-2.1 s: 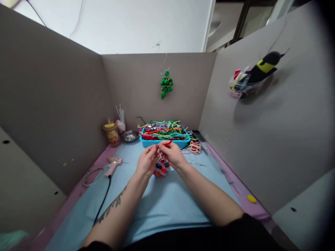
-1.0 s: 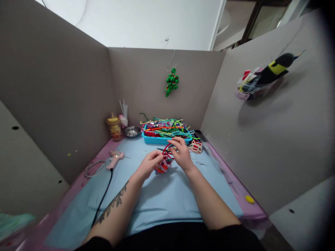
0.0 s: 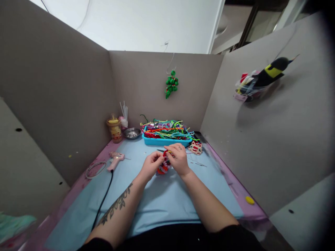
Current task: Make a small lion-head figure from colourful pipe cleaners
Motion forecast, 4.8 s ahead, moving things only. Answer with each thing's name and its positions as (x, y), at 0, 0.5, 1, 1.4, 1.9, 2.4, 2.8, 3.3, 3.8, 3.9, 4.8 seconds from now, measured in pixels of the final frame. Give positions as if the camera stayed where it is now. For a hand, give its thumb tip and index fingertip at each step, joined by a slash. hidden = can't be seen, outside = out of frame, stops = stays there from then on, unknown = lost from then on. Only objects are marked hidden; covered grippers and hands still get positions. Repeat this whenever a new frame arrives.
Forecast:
left hand: (165, 156)/(163, 160) (166, 157)/(163, 161) (163, 154)/(161, 158) (161, 153)/(159, 158) (162, 154)/(160, 158) (162, 154)/(161, 158) (161, 154)/(161, 157) (159, 153)/(158, 155) stops
right hand: (167, 150)/(164, 149) (171, 148)/(166, 147) (170, 148)/(172, 137) (168, 148)/(167, 143) (171, 148)/(169, 143) (169, 147)/(167, 146) (165, 153)/(166, 154) (167, 151)/(167, 152) (174, 148)/(171, 139) (168, 151)/(166, 145) (166, 152)/(164, 154)

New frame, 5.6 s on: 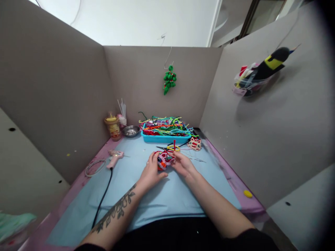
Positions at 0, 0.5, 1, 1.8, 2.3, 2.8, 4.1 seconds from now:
colourful pipe-cleaner lion head: (164, 160) (152, 154) (150, 155) (153, 154) (151, 162) (132, 167) (132, 167)
red pipe cleaner: (173, 149) (168, 153) (164, 150) (166, 152) (169, 155) (166, 152) (163, 153)
left hand: (166, 175)/(160, 153) (156, 160)/(143, 143) (152, 160)/(144, 142) (155, 158)/(146, 141) (151, 150)/(151, 142) (156, 151)/(157, 153) (160, 156)/(161, 154)
right hand: (173, 152)/(173, 153) (173, 146)/(174, 148) (169, 151)/(169, 153) (172, 153)/(171, 155) (175, 147)/(172, 148) (179, 144)/(178, 141) (166, 155)/(167, 153)

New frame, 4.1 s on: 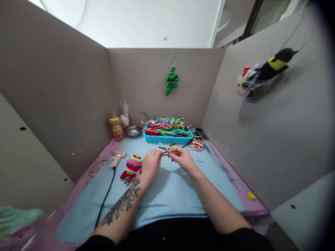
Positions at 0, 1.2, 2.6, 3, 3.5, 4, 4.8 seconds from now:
red pipe cleaner: (165, 153) (168, 157) (169, 155) (171, 161) (172, 166) (170, 158) (169, 155)
left hand: (162, 156)/(163, 154) (165, 158)/(167, 161) (168, 161)/(168, 160) (168, 160)/(170, 161) (172, 165)/(173, 164) (168, 160)/(168, 162) (166, 159)/(161, 159)
right hand: (168, 155)/(169, 153) (169, 158)/(169, 158) (171, 155)/(171, 154) (174, 161)/(172, 162) (178, 172)/(176, 170) (173, 158)/(171, 159) (171, 155)/(172, 158)

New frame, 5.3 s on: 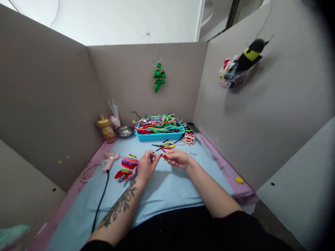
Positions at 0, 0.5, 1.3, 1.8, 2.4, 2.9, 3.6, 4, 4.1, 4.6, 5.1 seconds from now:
red pipe cleaner: (164, 157) (164, 160) (160, 152) (160, 156) (161, 161) (159, 156) (149, 149) (158, 151) (158, 151) (159, 154) (160, 155)
left hand: (158, 156)/(153, 158) (160, 157)/(153, 151) (158, 155)/(151, 146) (156, 155)/(149, 145) (159, 159)/(156, 152) (156, 154)/(153, 148) (146, 148)/(141, 148) (155, 151)/(152, 151) (156, 151)/(153, 152) (161, 157)/(161, 154) (162, 158)/(163, 156)
right hand: (166, 157)/(165, 159) (165, 160)/(165, 163) (161, 155)/(162, 157) (161, 157)/(161, 160) (161, 162)/(164, 165) (161, 157)/(159, 157) (172, 149)/(171, 149) (165, 150)/(162, 146) (161, 153)/(159, 150) (161, 153)/(161, 154) (161, 153)/(163, 154)

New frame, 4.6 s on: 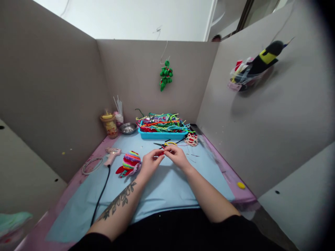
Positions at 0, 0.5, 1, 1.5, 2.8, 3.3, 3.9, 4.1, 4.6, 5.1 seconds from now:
left hand: (164, 156)/(164, 152) (165, 156)/(165, 154) (164, 155)/(162, 154) (165, 157)/(166, 157) (165, 159)/(162, 150) (162, 156)/(163, 158) (164, 157)/(164, 160) (165, 161)/(164, 163) (165, 159)/(163, 161) (163, 156)/(163, 158)

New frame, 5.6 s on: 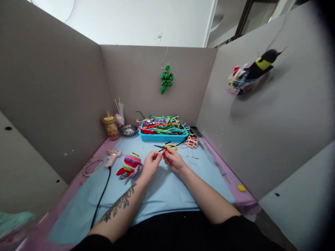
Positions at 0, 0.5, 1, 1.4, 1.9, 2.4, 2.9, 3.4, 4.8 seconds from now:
colourful pipe-cleaner lion head: (131, 165) (131, 165) (131, 165) (129, 168) (144, 159) (149, 150) (144, 155) (138, 151) (137, 152)
red pipe cleaner: (164, 152) (162, 156) (150, 154) (131, 158) (157, 153) (156, 151) (155, 149) (154, 147) (152, 149)
left hand: (163, 154)/(162, 157) (149, 163)/(149, 161) (142, 160)/(144, 160) (111, 156)/(110, 154) (144, 172)/(136, 153) (148, 162)/(136, 145) (150, 163)/(130, 144) (135, 157)/(140, 149) (130, 157)/(137, 148)
right hand: (164, 152)/(165, 155) (159, 157)/(162, 158) (147, 156)/(150, 159) (132, 162)/(130, 164) (153, 156)/(154, 157) (155, 153)/(154, 150) (153, 152)/(153, 151) (151, 147)/(153, 149) (149, 150)/(153, 153)

